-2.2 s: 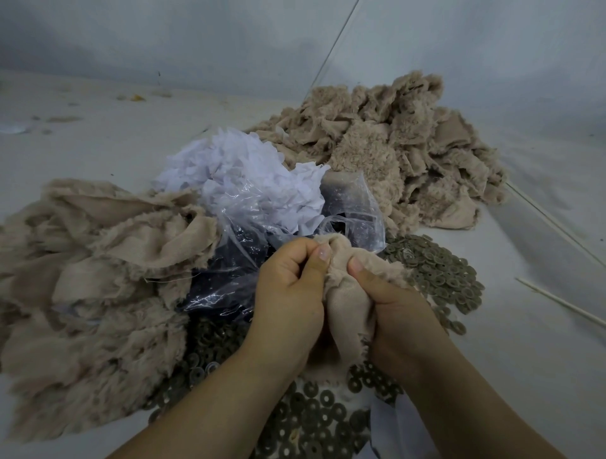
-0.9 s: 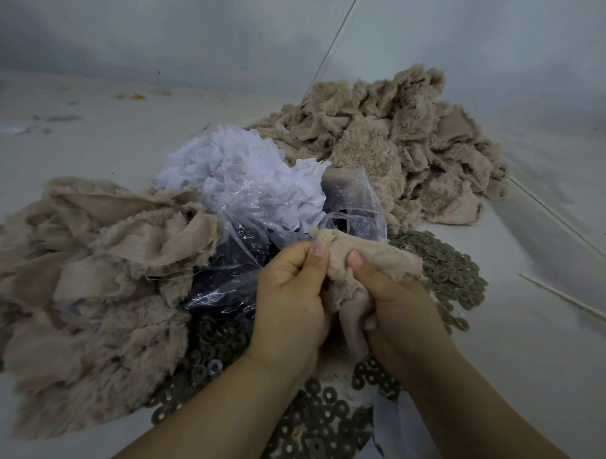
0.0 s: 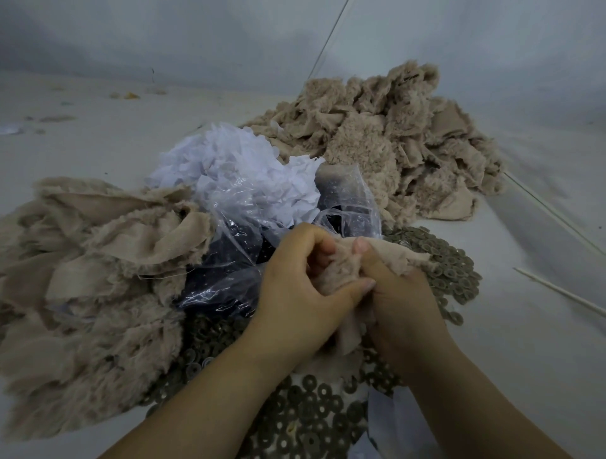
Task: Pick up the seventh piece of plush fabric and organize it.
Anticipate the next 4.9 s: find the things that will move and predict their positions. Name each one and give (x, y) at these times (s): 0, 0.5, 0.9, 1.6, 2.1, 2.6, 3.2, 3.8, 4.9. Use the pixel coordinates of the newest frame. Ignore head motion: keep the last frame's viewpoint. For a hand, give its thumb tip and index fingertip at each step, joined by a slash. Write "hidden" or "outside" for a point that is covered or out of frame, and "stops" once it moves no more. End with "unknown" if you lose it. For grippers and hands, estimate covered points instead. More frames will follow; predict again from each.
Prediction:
beige plush fabric piece: (345, 279) (340, 300) (344, 304) (328, 295) (344, 305) (347, 307) (347, 307) (354, 309) (342, 310)
left hand: (369, 281)/(337, 258) (326, 242)/(337, 259) (322, 243)/(327, 266) (315, 228)/(321, 256) (325, 248)/(332, 263) (327, 248)/(326, 274) (327, 249)/(326, 277) (332, 251)/(327, 282) (327, 237)/(327, 270)
right hand: (361, 250)/(338, 263) (337, 247)/(323, 247) (347, 251)/(320, 255) (326, 259)/(311, 251) (349, 248)/(324, 256) (343, 251)/(316, 257) (348, 248)/(317, 254) (348, 246)/(313, 256) (340, 255)/(314, 255)

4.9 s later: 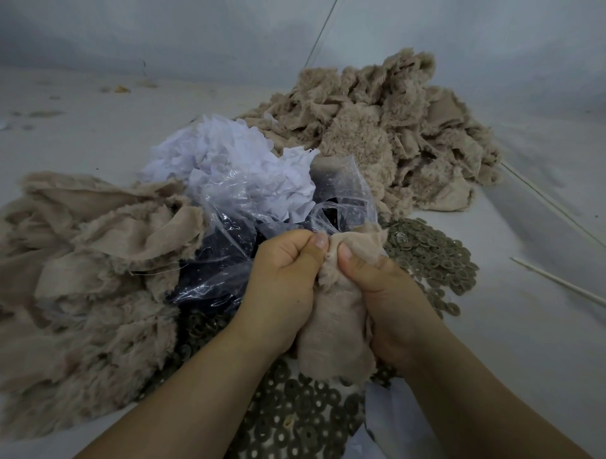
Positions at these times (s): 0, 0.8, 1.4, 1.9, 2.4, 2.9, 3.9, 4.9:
beige plush fabric piece: (338, 303) (336, 298) (332, 286) (336, 286) (343, 287) (342, 288) (335, 289) (335, 289)
left hand: (322, 230)/(323, 263) (316, 225)/(316, 256) (312, 233)/(321, 249) (321, 233)/(331, 254) (327, 239)/(328, 264) (323, 238)/(320, 266) (320, 233)/(322, 263) (309, 233)/(309, 266)
right hand: (335, 247)/(309, 248) (335, 246)/(303, 249) (340, 243)/(319, 244) (339, 244)/(319, 247) (334, 247)/(307, 250) (335, 245)/(305, 253) (339, 244)/(313, 250) (326, 252)/(293, 254)

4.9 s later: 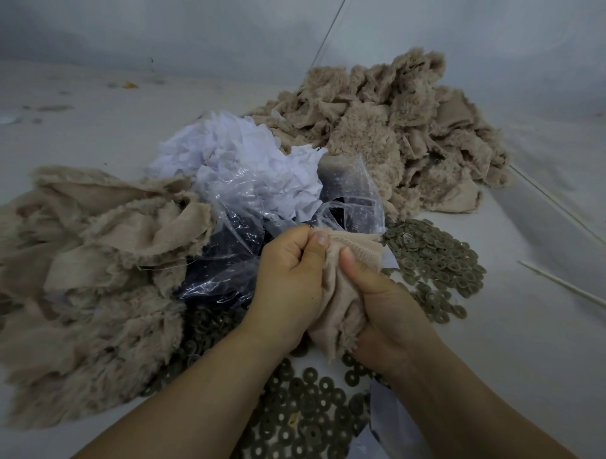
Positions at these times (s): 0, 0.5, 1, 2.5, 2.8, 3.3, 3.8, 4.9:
beige plush fabric piece: (342, 289) (339, 290) (349, 292) (353, 300) (355, 298) stops
left hand: (317, 232)/(317, 264) (314, 231)/(312, 264) (339, 240)/(328, 277) (327, 231)/(326, 264) (328, 230)/(329, 262) (337, 241)/(335, 271) (331, 238)/(329, 271) (329, 238)/(332, 270)
right hand: (333, 251)/(300, 252) (335, 249)/(308, 251) (357, 240)/(325, 242) (340, 254)/(322, 247) (342, 248)/(311, 246) (352, 245)/(327, 245) (350, 245)/(334, 248) (351, 246)/(321, 241)

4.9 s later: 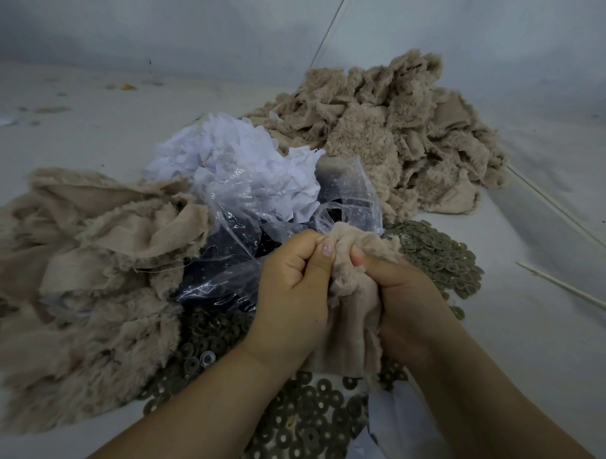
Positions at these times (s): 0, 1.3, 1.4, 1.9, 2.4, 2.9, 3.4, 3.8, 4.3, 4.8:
beige plush fabric piece: (354, 298) (345, 298) (345, 299) (355, 299) (337, 281) (321, 276) (321, 281) (323, 282) (331, 284) (340, 291)
left hand: (326, 240)/(329, 271) (314, 236)/(322, 261) (309, 233)/(325, 263) (355, 247)/(344, 258) (311, 235)/(317, 255) (295, 232)/(301, 254) (295, 231)/(301, 251) (299, 233)/(306, 250) (309, 238)/(314, 251) (329, 243)/(319, 263)
right hand: (348, 248)/(318, 242) (340, 245)/(308, 249) (346, 240)/(309, 247) (357, 236)/(316, 252) (387, 218)/(379, 253) (338, 224)/(326, 218) (345, 232)/(335, 228) (347, 244)/(333, 239) (340, 267)/(332, 274) (339, 253)/(331, 255)

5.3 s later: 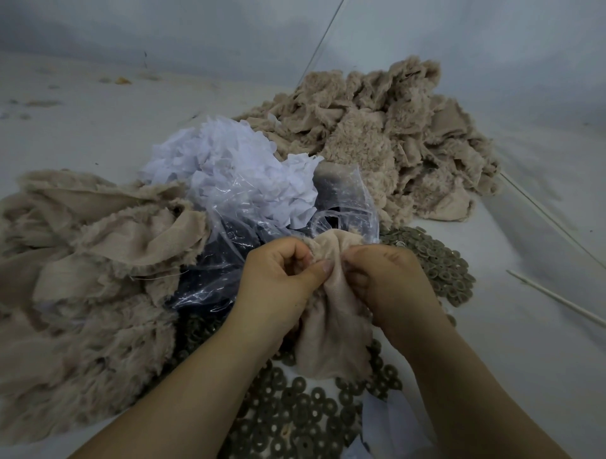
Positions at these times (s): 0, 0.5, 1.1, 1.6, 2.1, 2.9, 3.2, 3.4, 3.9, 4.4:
beige plush fabric piece: (333, 303) (338, 308) (350, 317) (351, 316) (357, 319) (349, 317) (352, 317) (350, 315) (343, 311) (346, 317)
left hand: (330, 263)/(317, 275) (333, 262)/(330, 267) (325, 269)/(350, 243) (333, 268)/(344, 261) (329, 282)/(348, 274) (324, 270)/(341, 256) (328, 273)/(337, 263) (325, 269)/(334, 259) (321, 269)/(333, 253) (317, 272)/(331, 264)
right hand: (338, 255)/(346, 278) (335, 254)/(344, 272) (342, 251)/(362, 224) (345, 253)/(348, 242) (405, 263)/(401, 261) (348, 250)/(343, 239) (348, 248)/(348, 236) (346, 251)/(342, 239) (337, 262)/(334, 248) (333, 260)/(327, 258)

